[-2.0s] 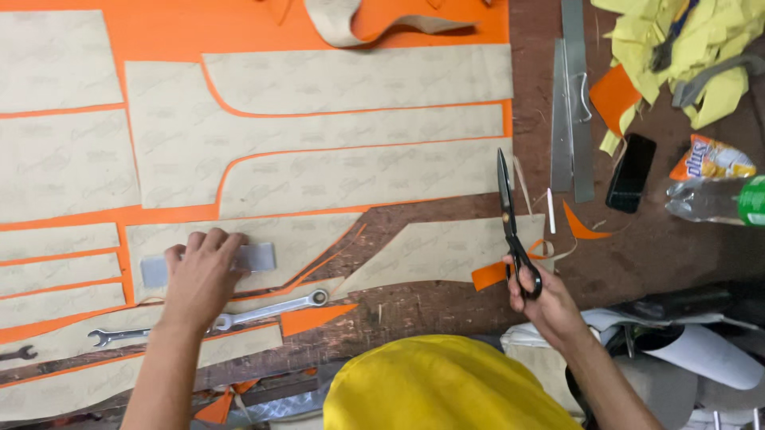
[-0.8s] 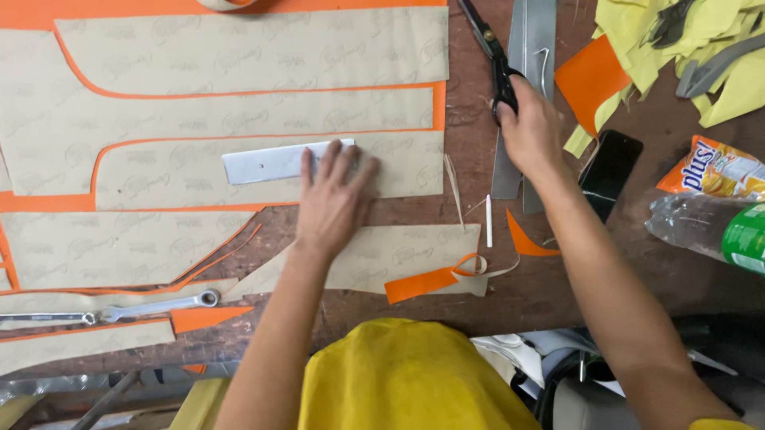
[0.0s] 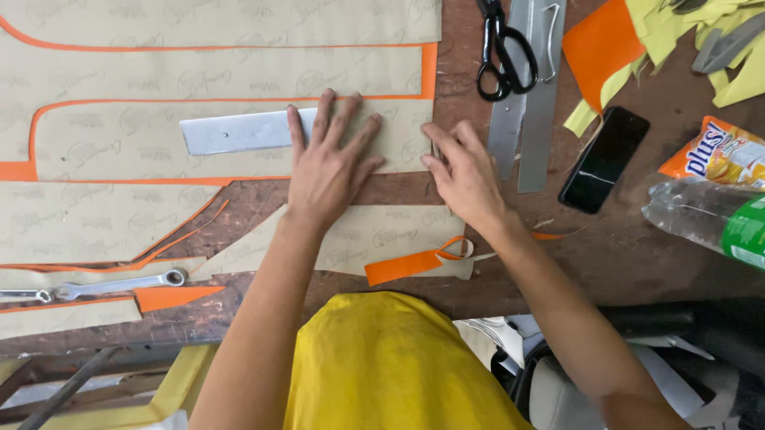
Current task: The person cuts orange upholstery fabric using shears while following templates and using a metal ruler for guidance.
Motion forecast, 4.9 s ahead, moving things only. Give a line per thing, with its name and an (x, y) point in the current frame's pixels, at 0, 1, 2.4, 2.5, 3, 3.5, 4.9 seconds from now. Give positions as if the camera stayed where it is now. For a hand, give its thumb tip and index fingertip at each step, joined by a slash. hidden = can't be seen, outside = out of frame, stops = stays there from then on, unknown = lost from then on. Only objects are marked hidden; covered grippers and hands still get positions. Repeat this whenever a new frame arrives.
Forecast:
black tailor's shears: (494, 18) (494, 18) (494, 18) (494, 18) (474, 11) (474, 16) (469, 4)
short rectangular metal plate: (249, 131) (254, 129) (111, 143) stops
beige template piece with pointed tip: (84, 222) (76, 217) (70, 217) (55, 218) (74, 224) stops
left hand: (379, 161)/(374, 119) (181, 165)/(131, 147) (173, 199)/(141, 176) (162, 192)/(132, 174) (358, 149)/(312, 111) stops
right hand: (426, 158)/(427, 128) (290, 148)/(287, 102) (448, 105)/(448, 88) (488, 95)/(499, 54) (483, 83)/(499, 45) (482, 87)/(501, 60) (534, 64)/(552, 54)

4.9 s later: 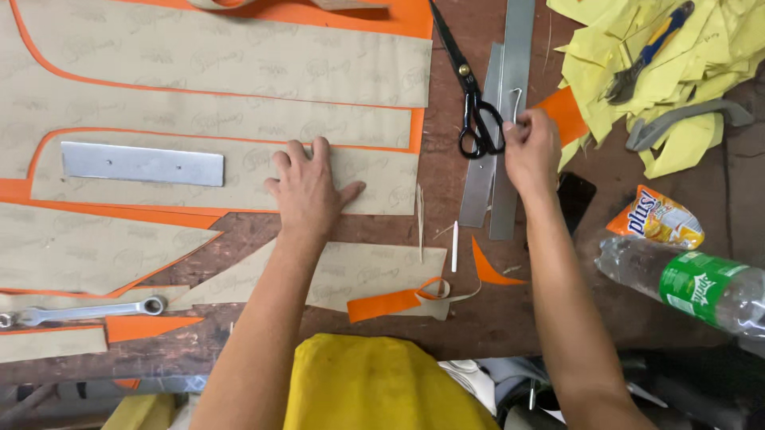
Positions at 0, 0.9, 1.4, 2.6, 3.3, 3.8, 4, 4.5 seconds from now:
black tailor's shears: (469, 84) (469, 84) (469, 84) (476, 91) (462, 165) (457, 232) (458, 235) (437, 232)
left hand: (358, 189)/(321, 153) (355, 188)/(317, 149) (355, 183)/(317, 146) (351, 184)/(334, 152) (366, 203)/(327, 160) stops
right hand: (511, 132)/(525, 126) (452, 219)/(485, 208) (454, 212)/(480, 210) (483, 144)/(505, 122) (528, 178)/(517, 184) (531, 236)/(497, 238) (520, 244)/(502, 246) (499, 241)/(472, 242)

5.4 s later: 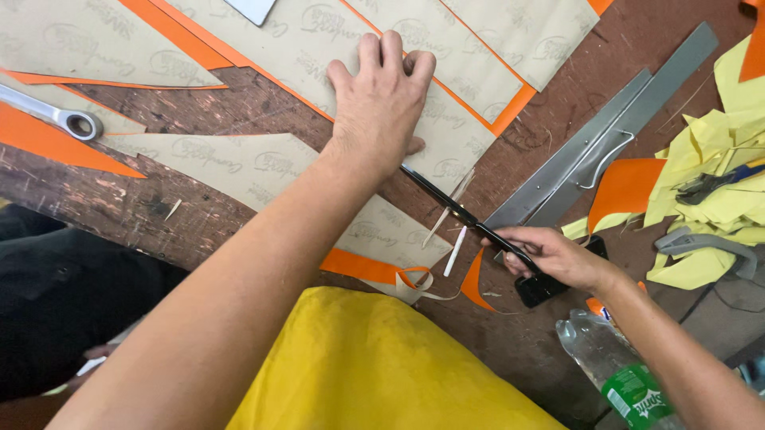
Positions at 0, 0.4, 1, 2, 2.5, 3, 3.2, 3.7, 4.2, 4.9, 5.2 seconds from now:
black tailor's shears: (471, 221) (471, 220) (470, 220) (444, 201) (431, 183) (421, 171) (407, 160) (383, 141) (370, 125) (338, 105) (336, 100)
left hand: (410, 148)/(407, 67) (371, 109)/(416, 56) (384, 111)/(419, 61) (319, 78)/(336, 45) (327, 81)/(339, 47) (249, 28)/outside (255, 33)/outside (242, 25)/outside (250, 23)/outside outside outside
right hand: (513, 263)/(484, 245) (515, 263)/(485, 244) (511, 258)/(483, 241) (493, 245)/(465, 226) (479, 227)/(453, 208) (472, 217)/(452, 204) (466, 207)/(434, 190) (435, 187)/(411, 174) (424, 169)/(402, 159) (400, 158)/(379, 146) (395, 149)/(379, 143)

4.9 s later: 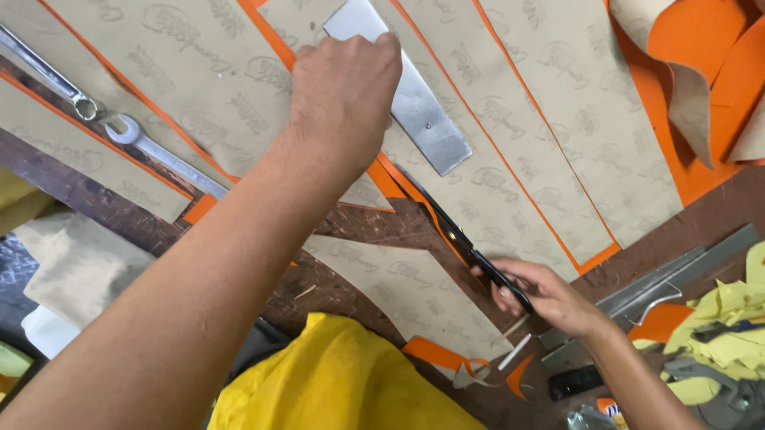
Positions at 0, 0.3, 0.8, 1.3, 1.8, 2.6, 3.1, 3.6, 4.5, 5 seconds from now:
black tailor's shears: (463, 244) (462, 239) (449, 222) (439, 216) (425, 208) (401, 185) (419, 201) (419, 220) (414, 198) (403, 192)
left hand: (371, 112)/(371, 71) (356, 93)/(369, 73) (337, 57)/(337, 36) (314, 18)/(326, 12) (301, 20)/(318, 12) (307, 20)/outside (301, 34)/(320, 8) (309, 12)/outside (302, 17)/(322, 5) (314, 27)/(335, 6)
right hand: (499, 298)/(476, 273) (496, 288)/(475, 269) (483, 270)/(463, 254) (471, 263)/(451, 248) (461, 256)/(438, 238) (436, 236)/(412, 213) (465, 240)/(438, 241) (454, 259)/(429, 253) (451, 255)/(427, 234) (436, 255)/(414, 226)

